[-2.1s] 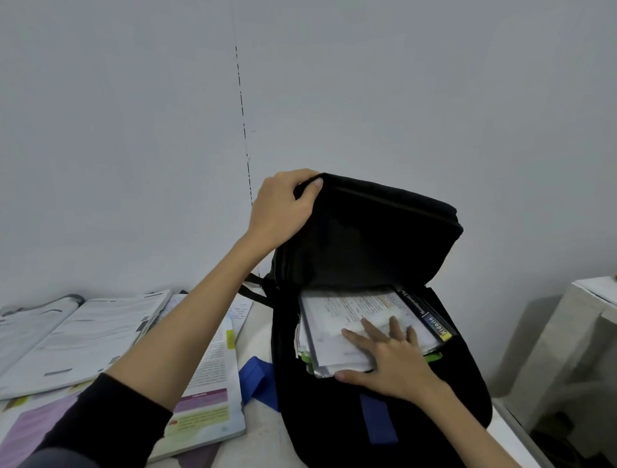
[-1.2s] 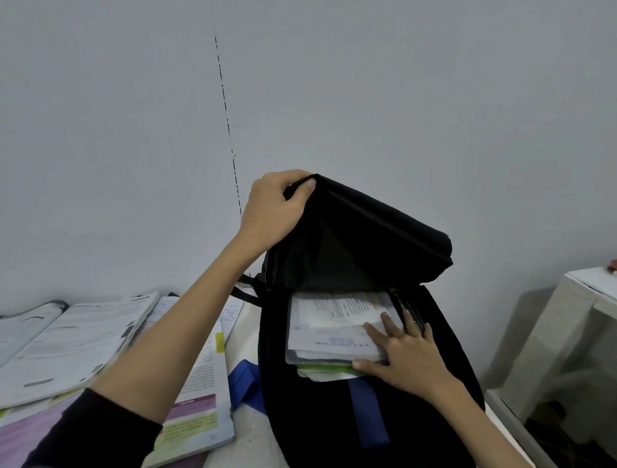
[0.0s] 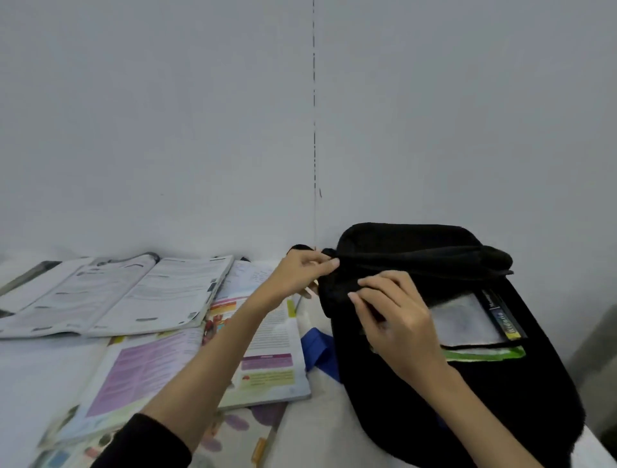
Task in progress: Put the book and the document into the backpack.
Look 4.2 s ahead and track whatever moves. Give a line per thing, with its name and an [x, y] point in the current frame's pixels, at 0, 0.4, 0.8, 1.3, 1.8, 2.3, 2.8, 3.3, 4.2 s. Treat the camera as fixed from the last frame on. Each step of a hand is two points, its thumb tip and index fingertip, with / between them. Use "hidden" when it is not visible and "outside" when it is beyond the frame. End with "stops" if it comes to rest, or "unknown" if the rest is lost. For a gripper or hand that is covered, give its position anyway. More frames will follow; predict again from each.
black backpack: [448, 338] [234, 285] [234, 285] [234, 285] [234, 285] [234, 285] [234, 285] [234, 285] [413, 376]
OMG Modul workbook: [125, 294] [125, 294] [101, 299] [132, 289] [169, 295] [161, 272] [100, 280] [149, 273] [530, 332]
left hand: [336, 258]/[338, 266] [99, 333]/[93, 326] [54, 323]/[63, 321] [115, 321]/[119, 313] [123, 300]/[118, 290] [113, 286]/[114, 271] [68, 274]/[79, 264] [92, 239]/[116, 237] [388, 379]/[392, 383]
right hand: [358, 288]/[362, 293] [136, 328]/[152, 337] [72, 332]/[112, 318] [130, 256]/[144, 263] [197, 298]/[204, 301] [190, 293]/[203, 282] [113, 252]/[127, 248] [172, 268]/[185, 244] [605, 366]/[615, 351]

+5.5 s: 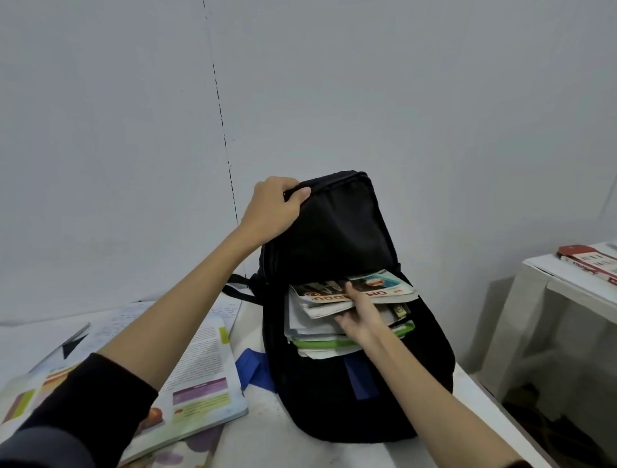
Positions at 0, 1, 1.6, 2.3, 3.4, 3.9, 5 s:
black backpack: [347, 309] [346, 289] [353, 316] [280, 307] stops
OMG Modul workbook: [352, 291] [336, 296] [368, 294] stops
pale green Bahasa Melayu textbook: [159, 391] [159, 391] [159, 391] [136, 404] [133, 390] [207, 378] [195, 342]
left hand: [305, 186]/[289, 208] [303, 173]/[292, 193] [261, 241]/[255, 261] [32, 406]/[6, 401] [74, 328]/[91, 328] [176, 366]/[181, 357] [150, 333]/[160, 319]
right hand: [340, 285]/[335, 287] [332, 315]/[336, 293] [300, 289]/[308, 306] [99, 394]/[117, 387] [84, 327]/[97, 344] [215, 356]/[230, 344] [208, 281]/[230, 269]

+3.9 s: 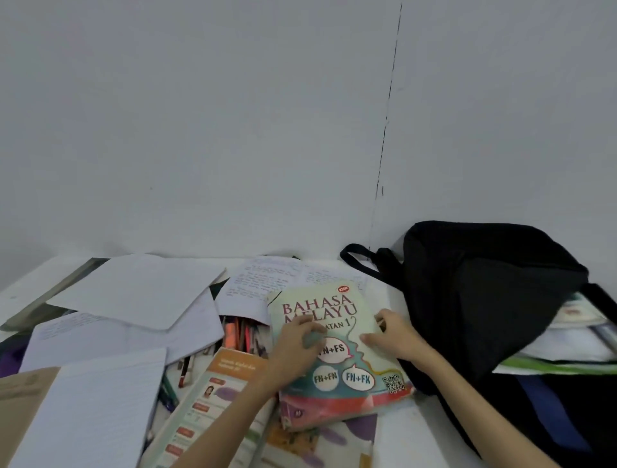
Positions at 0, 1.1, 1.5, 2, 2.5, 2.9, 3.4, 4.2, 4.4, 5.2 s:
black backpack: [506, 328] [506, 328] [506, 328] [506, 328] [587, 405] [586, 429] outside outside outside outside
pale green Bahasa Melayu textbook: [337, 349] [365, 334] [511, 360] outside outside outside [605, 314] [529, 295] [523, 293] [514, 291]
left hand: [323, 338]/[324, 327] [336, 316]/[337, 299] [441, 304]/[460, 306] [495, 330]/[454, 307] [464, 338]/[465, 334] [446, 201]/[459, 209] outside outside outside outside/[600, 173]
right hand: [359, 336]/[371, 325] [410, 272]/[423, 258] [518, 348]/[491, 324] outside outside outside [600, 324]/[593, 311] [526, 313]/[524, 300] [526, 316]/[516, 300] [526, 309]/[523, 288]

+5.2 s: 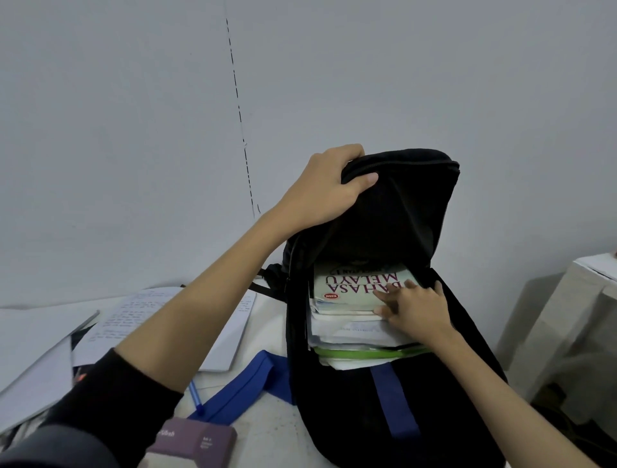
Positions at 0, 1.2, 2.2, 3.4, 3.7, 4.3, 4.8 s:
black backpack: [386, 314] [325, 326] [325, 326] [325, 326] [382, 373] [390, 350] [397, 309]
pale green Bahasa Melayu textbook: [364, 290] [346, 301] stops
small brown exercise book: [154, 323] [141, 333] [182, 297] [252, 270] [394, 281] [416, 318] [385, 293]
left hand: [374, 171]/[359, 180] [131, 355]/[132, 351] [173, 333]/[182, 320] [233, 235]/[233, 210] [327, 336]/[309, 319] [321, 186]/[329, 181] [374, 159]/[381, 163]
right hand: [374, 304]/[376, 285] [200, 354]/[203, 364] [233, 329]/[237, 318] [311, 258]/[319, 277] [429, 267]/[426, 259] [442, 295]/[429, 296] [362, 292]/[369, 323]

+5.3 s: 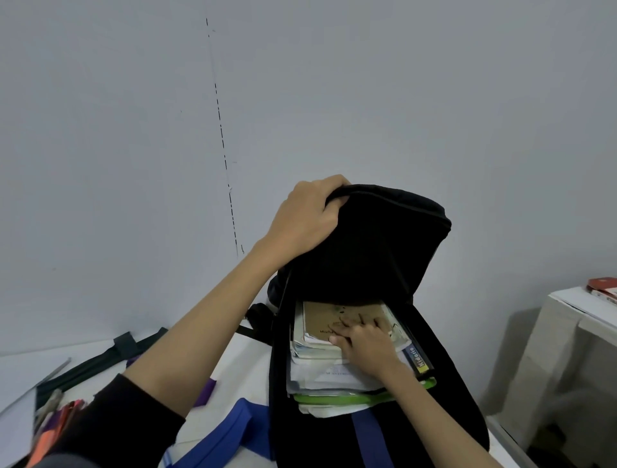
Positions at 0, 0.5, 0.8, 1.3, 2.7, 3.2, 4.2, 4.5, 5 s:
black backpack: [366, 333] [357, 315] [361, 314] [366, 325] [68, 335] stops
white Buku Latihan exercise book: [27, 378] [27, 378] [27, 378] [27, 378] outside [7, 412] outside [45, 364] [308, 321]
left hand: [341, 193]/[354, 196] [338, 192]/[350, 196] [341, 191]/[354, 196] [340, 199]/[350, 204] outside outside outside outside [200, 331]/[194, 283]
right hand: [332, 333]/[330, 325] [360, 343]/[345, 323] [353, 342]/[345, 316] [333, 331]/[333, 322] outside outside/[8, 404] outside outside [278, 333]/[272, 333]

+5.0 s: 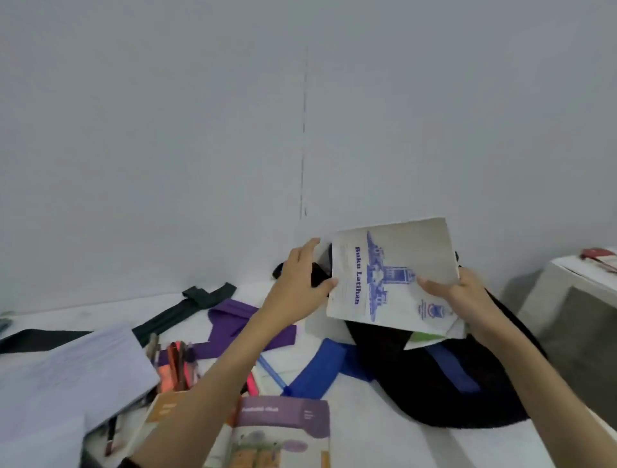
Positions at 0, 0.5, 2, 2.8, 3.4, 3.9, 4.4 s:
black backpack: [443, 362] [484, 349] [511, 274] [490, 256] [472, 305] [360, 307] [360, 307]
white Buku Latihan exercise book: [393, 275] [525, 294] [467, 273] [436, 262] hidden hidden hidden
left hand: [337, 276]/[320, 236] [363, 270]/[361, 272] [460, 158]/[451, 166] [455, 156]/[452, 161] [372, 240]/[365, 251] [38, 423]/[50, 414] outside
right hand: [414, 277]/[413, 276] [535, 277]/[516, 287] [420, 291]/[411, 283] [415, 278]/[407, 275] [396, 268]/[393, 273] [121, 392]/[143, 411] [56, 410]/[80, 413]

